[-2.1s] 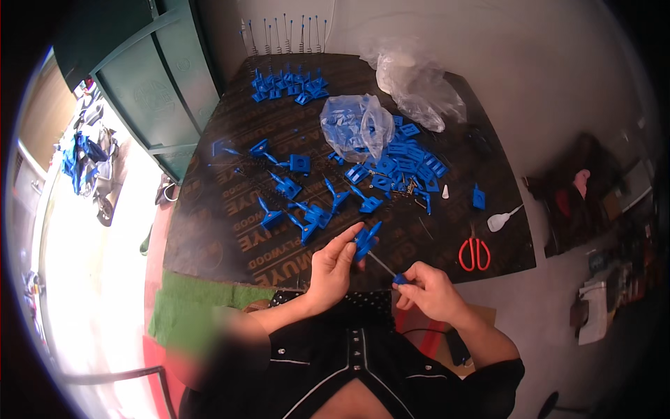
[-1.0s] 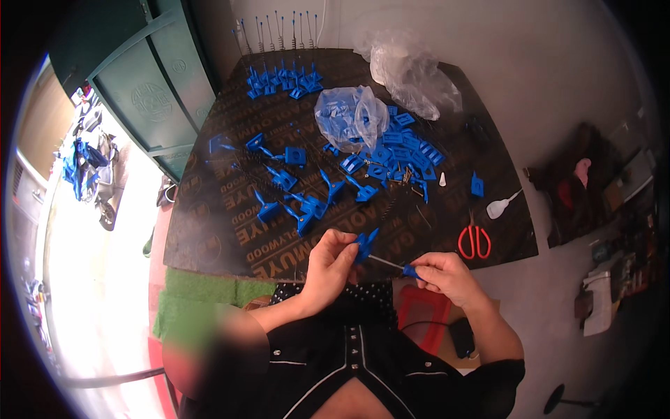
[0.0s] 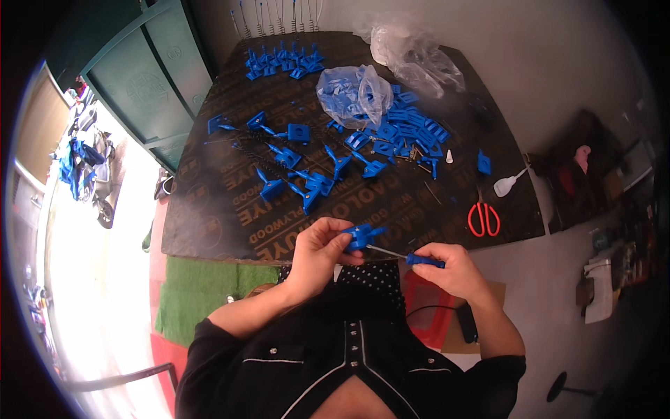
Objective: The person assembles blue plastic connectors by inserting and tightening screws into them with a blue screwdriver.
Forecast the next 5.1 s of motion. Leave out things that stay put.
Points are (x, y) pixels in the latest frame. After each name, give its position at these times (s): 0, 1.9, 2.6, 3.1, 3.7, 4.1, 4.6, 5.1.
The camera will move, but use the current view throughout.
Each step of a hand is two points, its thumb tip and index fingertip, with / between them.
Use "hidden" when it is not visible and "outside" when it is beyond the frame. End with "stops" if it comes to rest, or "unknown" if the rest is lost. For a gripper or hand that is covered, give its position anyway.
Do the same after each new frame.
blue plastic connector: (361, 237) (333, 240) (308, 229) (332, 232) (354, 241) stops
blue-handled screwdriver: (409, 258) (401, 246) (391, 253) (401, 248) (409, 260) (399, 264) stops
left hand: (347, 235)/(351, 227) (322, 241)/(321, 234) (298, 231)/(295, 225) (333, 242)/(322, 224) (333, 242)/(339, 234) stops
right hand: (417, 268)/(415, 259) (417, 256)/(410, 251) (406, 267)/(400, 253) (420, 265)/(417, 249) (437, 264)/(431, 262) (428, 268)/(422, 266) (424, 268)/(416, 267) (425, 268)/(416, 267)

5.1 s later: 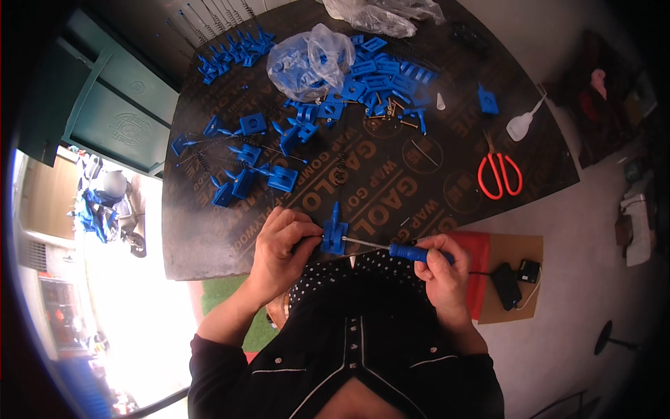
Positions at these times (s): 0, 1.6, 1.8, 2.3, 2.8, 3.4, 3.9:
left hand: (314, 241)/(317, 233) (318, 239)/(319, 233) (318, 239)/(319, 233) (317, 238)/(318, 234) (324, 249)/(320, 229) (333, 255)/(337, 224) (333, 256)/(337, 225)
right hand: (431, 250)/(421, 249) (433, 251)/(424, 251) (432, 251)/(423, 250) (429, 254)/(426, 247) (440, 234)/(424, 244) (436, 240)/(424, 246) (433, 251)/(425, 247)

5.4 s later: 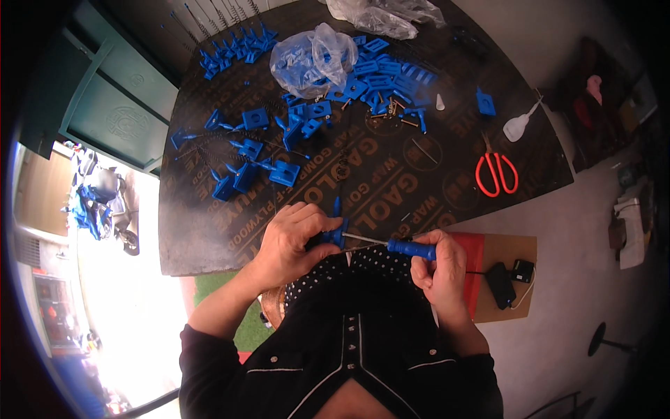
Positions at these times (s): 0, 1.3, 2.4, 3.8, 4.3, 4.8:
blue-handled screwdriver: (393, 245) (399, 244) (399, 237) (399, 228) stops
right hand: (438, 236)/(419, 247) (417, 245)/(425, 254) (413, 239)/(419, 258) (412, 231)/(416, 218) (412, 229)/(414, 215) (409, 232)/(412, 220)

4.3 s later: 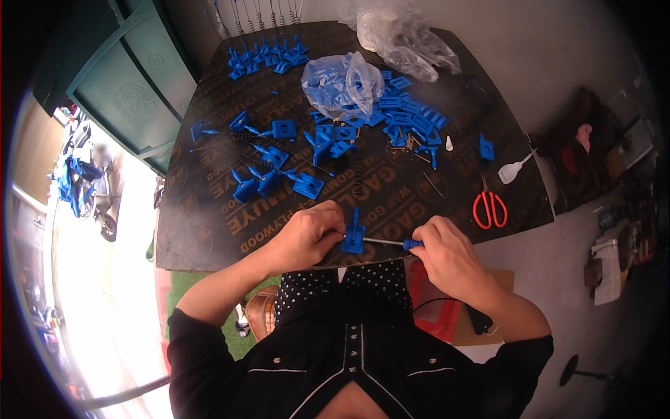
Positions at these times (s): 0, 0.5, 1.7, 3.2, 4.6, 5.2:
blue-handled screwdriver: (407, 244) (408, 244) (411, 245) (437, 203) stops
black coil spring: (357, 190) (357, 190) (357, 190) (362, 168) (371, 174) (363, 177)
left hand: (336, 239)/(339, 235) (337, 240)/(339, 235) (336, 239)/(339, 233) (351, 237)/(335, 220) (320, 225)/(325, 216) (335, 227)/(339, 221)
right hand: (417, 250)/(420, 239) (413, 253)/(417, 243) (417, 251)/(421, 242) (364, 176)/(374, 193) (363, 184)/(364, 189) (357, 192)/(356, 193)

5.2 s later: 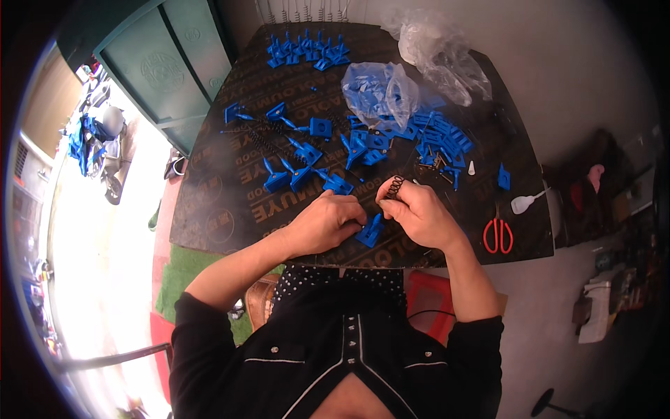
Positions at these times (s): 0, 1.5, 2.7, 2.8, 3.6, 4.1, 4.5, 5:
blue plastic connector: (370, 231) (370, 230) (372, 211) (372, 209) (369, 205) (369, 206) (359, 197) (361, 198)
black coil spring: (394, 189) (397, 189) (420, 164) (421, 163) (420, 162) (421, 163) (415, 167) (413, 168)
left hand: (356, 230)/(361, 225) (368, 251)/(355, 227) (360, 205)/(364, 195) (360, 206)/(366, 195) (361, 208)/(361, 191) (361, 206)/(363, 192) (351, 194)/(356, 191) (352, 188)/(360, 192)
right hand: (385, 202)/(383, 202) (383, 201)/(386, 202) (402, 164)/(403, 175) (405, 163)/(405, 174) (406, 161)/(403, 174) (407, 163)/(404, 174) (402, 164)/(400, 179) (400, 162)/(399, 181)

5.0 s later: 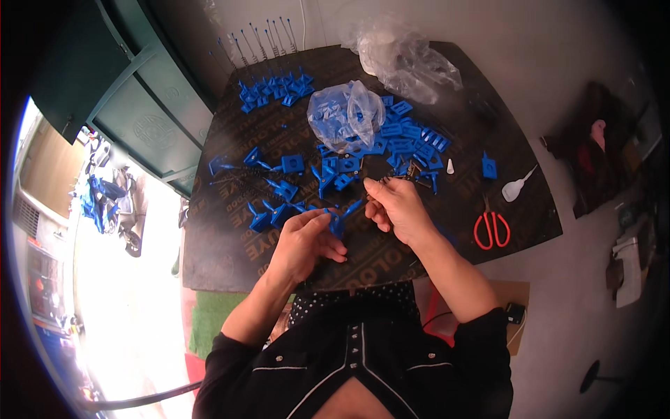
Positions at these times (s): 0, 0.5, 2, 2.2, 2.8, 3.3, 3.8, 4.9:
blue plastic connector: (338, 222) (347, 229) (366, 249) (366, 249) (367, 250) (367, 248) (364, 245) (373, 248)
black coil spring: (381, 183) (379, 182) (384, 204) (383, 204) (382, 205) (381, 204) (381, 203) (375, 223)
left hand: (326, 215)/(338, 216) (348, 241)/(339, 222) (351, 245)/(358, 238) (352, 245)/(356, 239) (352, 249)/(356, 240) (363, 265)/(354, 240) (361, 264)/(355, 237) (361, 256)/(355, 247)
right hand: (368, 180)/(372, 198) (369, 187)/(368, 196) (373, 221)/(372, 222) (375, 222)/(373, 222) (376, 222)/(372, 223) (372, 220)/(373, 221) (371, 216)/(372, 220) (373, 232)/(377, 230)

